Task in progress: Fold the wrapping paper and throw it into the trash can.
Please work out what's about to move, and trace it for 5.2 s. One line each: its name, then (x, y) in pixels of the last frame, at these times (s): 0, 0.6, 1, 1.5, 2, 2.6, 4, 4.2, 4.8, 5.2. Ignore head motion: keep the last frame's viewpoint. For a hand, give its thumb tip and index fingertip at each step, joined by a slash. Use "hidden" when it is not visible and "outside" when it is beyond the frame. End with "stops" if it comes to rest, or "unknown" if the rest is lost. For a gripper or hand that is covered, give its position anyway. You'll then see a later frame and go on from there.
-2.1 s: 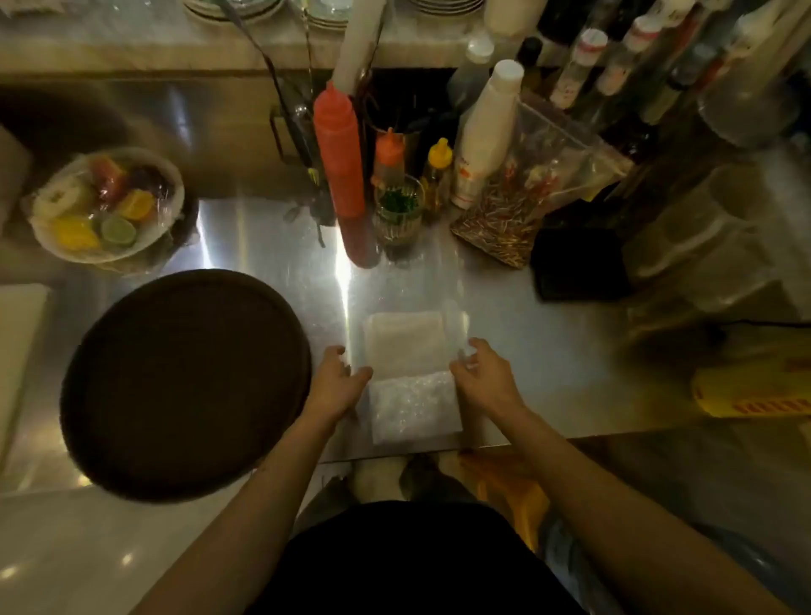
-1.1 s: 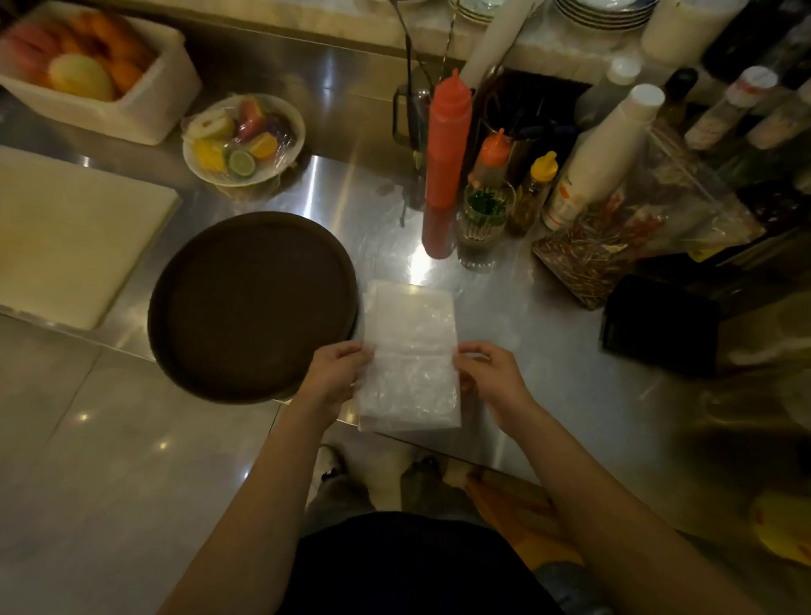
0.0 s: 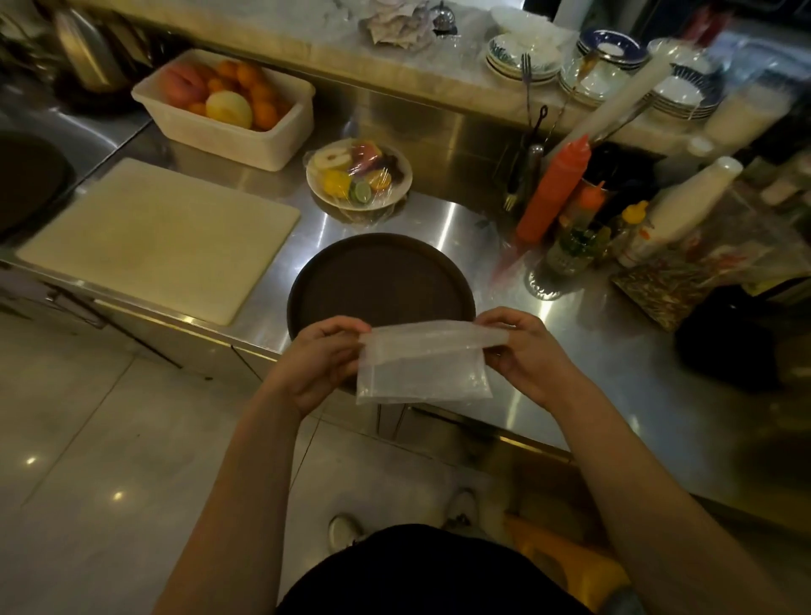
translucent white wrapping paper: (424, 361) (461, 363) (450, 342) (448, 326) (444, 326) (433, 329) outside outside outside outside
left hand: (361, 338)/(370, 334) (435, 349)/(444, 343) (425, 338)/(433, 334) (431, 332)/(435, 321) (432, 333)/(435, 322) (423, 339)/(420, 326) outside outside outside outside
right hand: (476, 331)/(471, 326) (491, 297)/(483, 303) (513, 276)/(490, 282) (483, 325)/(479, 311) (492, 326)/(484, 306) (481, 325)/(475, 309) outside outside outside outside

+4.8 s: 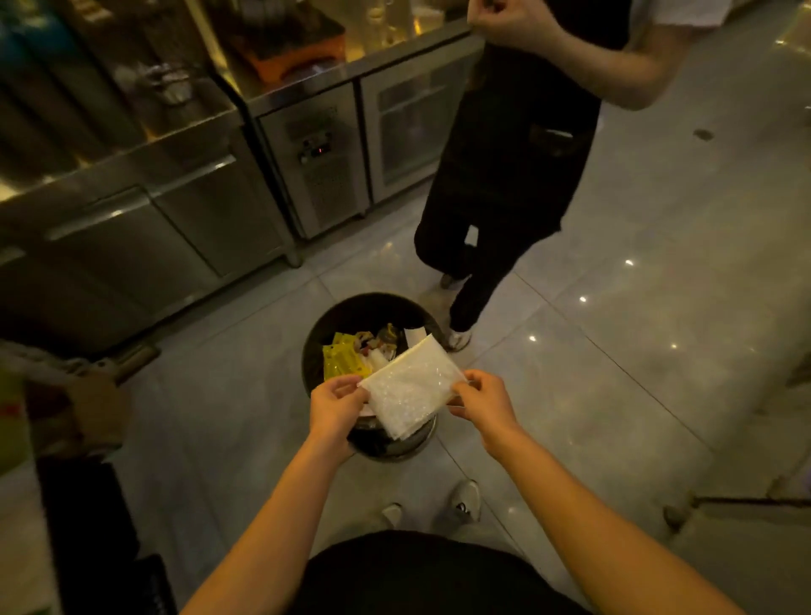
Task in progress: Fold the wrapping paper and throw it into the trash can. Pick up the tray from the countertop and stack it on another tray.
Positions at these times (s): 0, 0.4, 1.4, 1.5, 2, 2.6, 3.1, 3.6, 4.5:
translucent white wrapping paper: (413, 387) (392, 365) (362, 386) (362, 386) (362, 386) hidden hidden hidden hidden
left hand: (367, 391)/(362, 380) (349, 366)/(338, 357) (394, 346)/(393, 337) (408, 347)/(409, 337) (679, 508)/(681, 483) outside outside outside outside
right hand: (456, 385)/(449, 381) (434, 353)/(428, 344) (453, 355)/(472, 340) (466, 359)/(486, 343) (765, 599)/outside outside outside outside outside

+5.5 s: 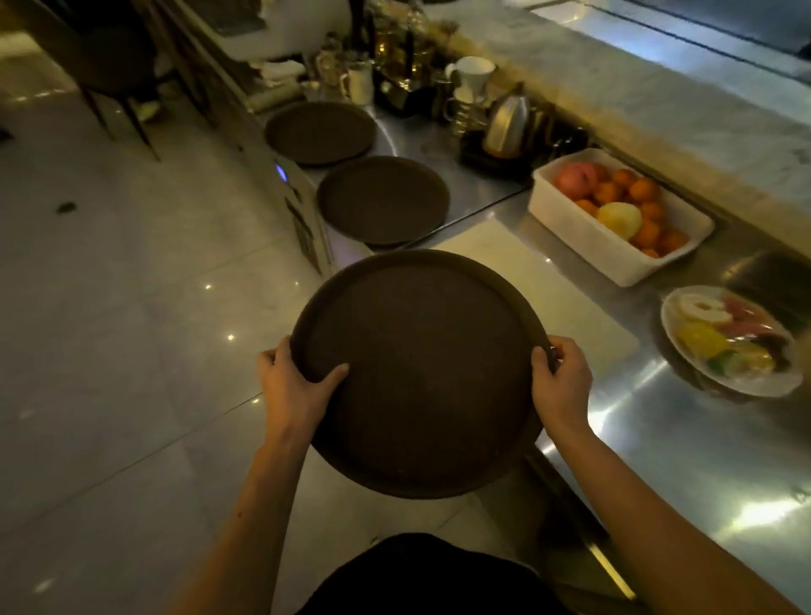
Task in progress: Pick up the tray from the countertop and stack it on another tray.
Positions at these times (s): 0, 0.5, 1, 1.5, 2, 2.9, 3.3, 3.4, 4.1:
round dark brown tray: (421, 373) (336, 340) (343, 263) (348, 214) (336, 202) (377, 207) stops
left hand: (347, 363)/(293, 333) (250, 326)/(212, 319) (274, 235)/(251, 231) (295, 177)/(284, 173) (299, 162)/(294, 159) (342, 170)/(334, 163) (345, 175)/(337, 165) stops
right hand: (540, 347)/(540, 340) (431, 289)/(433, 285) (428, 232)/(431, 230) (425, 201)/(426, 200) (397, 202)/(398, 202) (432, 214)/(439, 216) stops

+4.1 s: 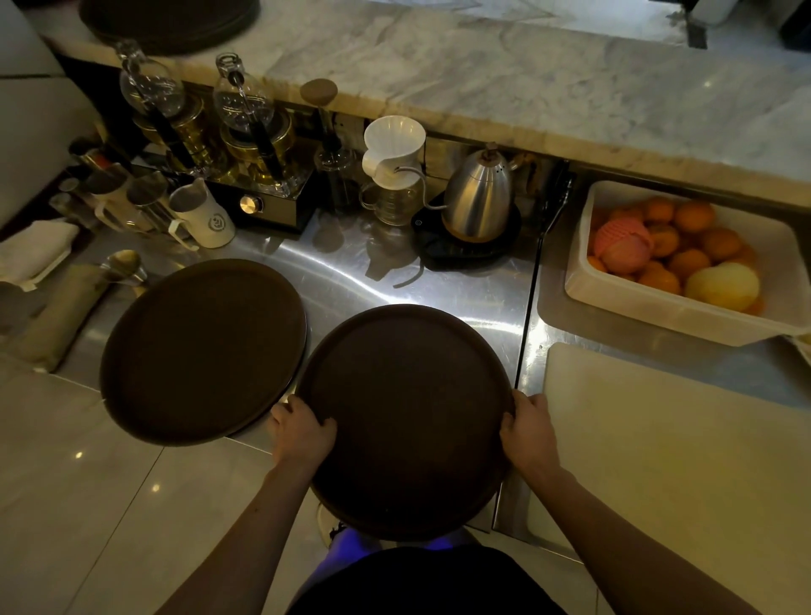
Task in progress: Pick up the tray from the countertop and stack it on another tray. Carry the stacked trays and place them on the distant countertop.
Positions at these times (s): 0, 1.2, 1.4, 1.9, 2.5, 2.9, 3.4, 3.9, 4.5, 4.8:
round dark brown tray: (405, 420) (429, 411) stops
round dark brown tray: (203, 351) (203, 351) (203, 351) (203, 351) (207, 353) (204, 356) (162, 348) (168, 370) (300, 454) (341, 495)
left hand: (330, 419)/(294, 402) (174, 470)/(160, 448) (66, 524)/(60, 503) (12, 480)/(9, 467) (108, 362)/(101, 363) (107, 350)/(102, 356) (70, 324)/(58, 314) (88, 317)/(84, 301) (210, 381)/(202, 360) (236, 418)/(238, 399)
right hand: (509, 411)/(507, 397) (322, 433)/(336, 391) (224, 460)/(233, 414) (196, 394)/(210, 350) (284, 326)/(304, 307) (285, 322)/(299, 315) (261, 326)/(275, 316) (274, 382)/(292, 367) (429, 488)/(445, 476) (479, 529)/(498, 515)

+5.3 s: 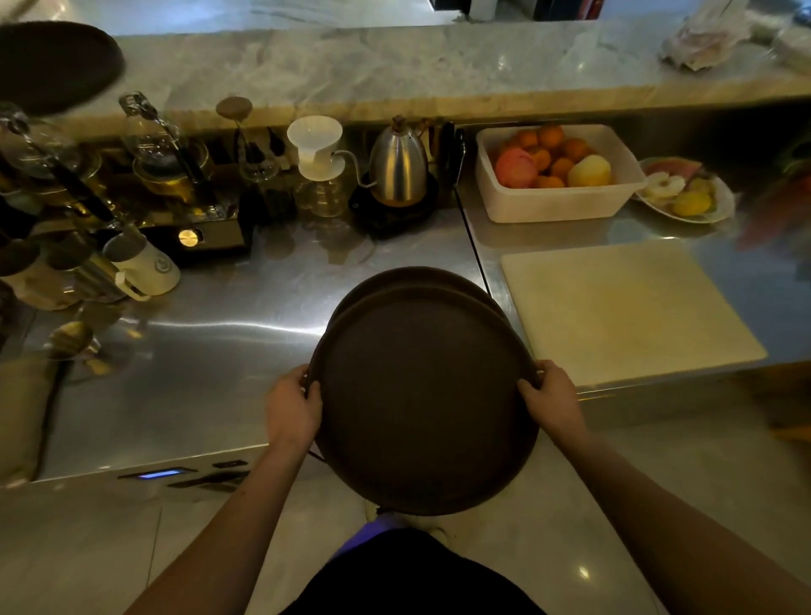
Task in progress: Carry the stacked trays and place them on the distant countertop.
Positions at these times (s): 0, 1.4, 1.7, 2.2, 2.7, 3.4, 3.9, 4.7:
round dark brown tray: (423, 399) (420, 362) (421, 361) (421, 362) (420, 360) (425, 363) (423, 366) (397, 296)
left hand: (315, 379)/(316, 366) (330, 342)/(325, 334) (334, 349)/(326, 335) (332, 354)/(328, 362) (325, 350)/(327, 362) (330, 354)/(330, 364) (329, 357)/(326, 365) (278, 273)/(277, 279)
right hand: (523, 379)/(531, 364) (506, 342)/(514, 341) (511, 348)/(509, 329) (507, 340)/(507, 335) (513, 338)/(516, 338) (519, 346)/(520, 340) (504, 334)/(511, 344) (509, 253)/(510, 264)

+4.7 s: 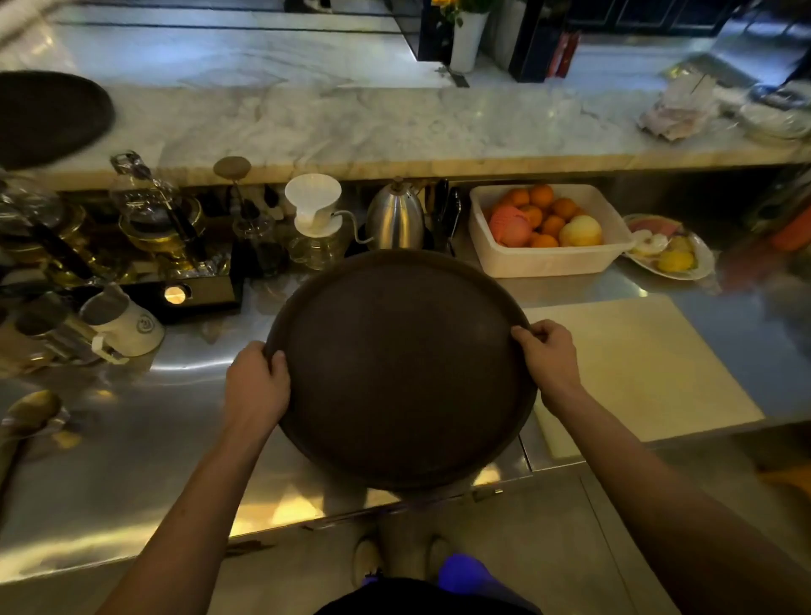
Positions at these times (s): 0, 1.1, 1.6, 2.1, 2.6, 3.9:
round dark brown tray: (402, 368) (30, 269) outside outside outside (0, 125)
left hand: (276, 347)/(274, 351) outside outside outside outside outside
right hand: (517, 324)/(517, 334) (227, 137)/(243, 151) (33, 34)/(65, 46) outside outside (94, 93)/(109, 100)

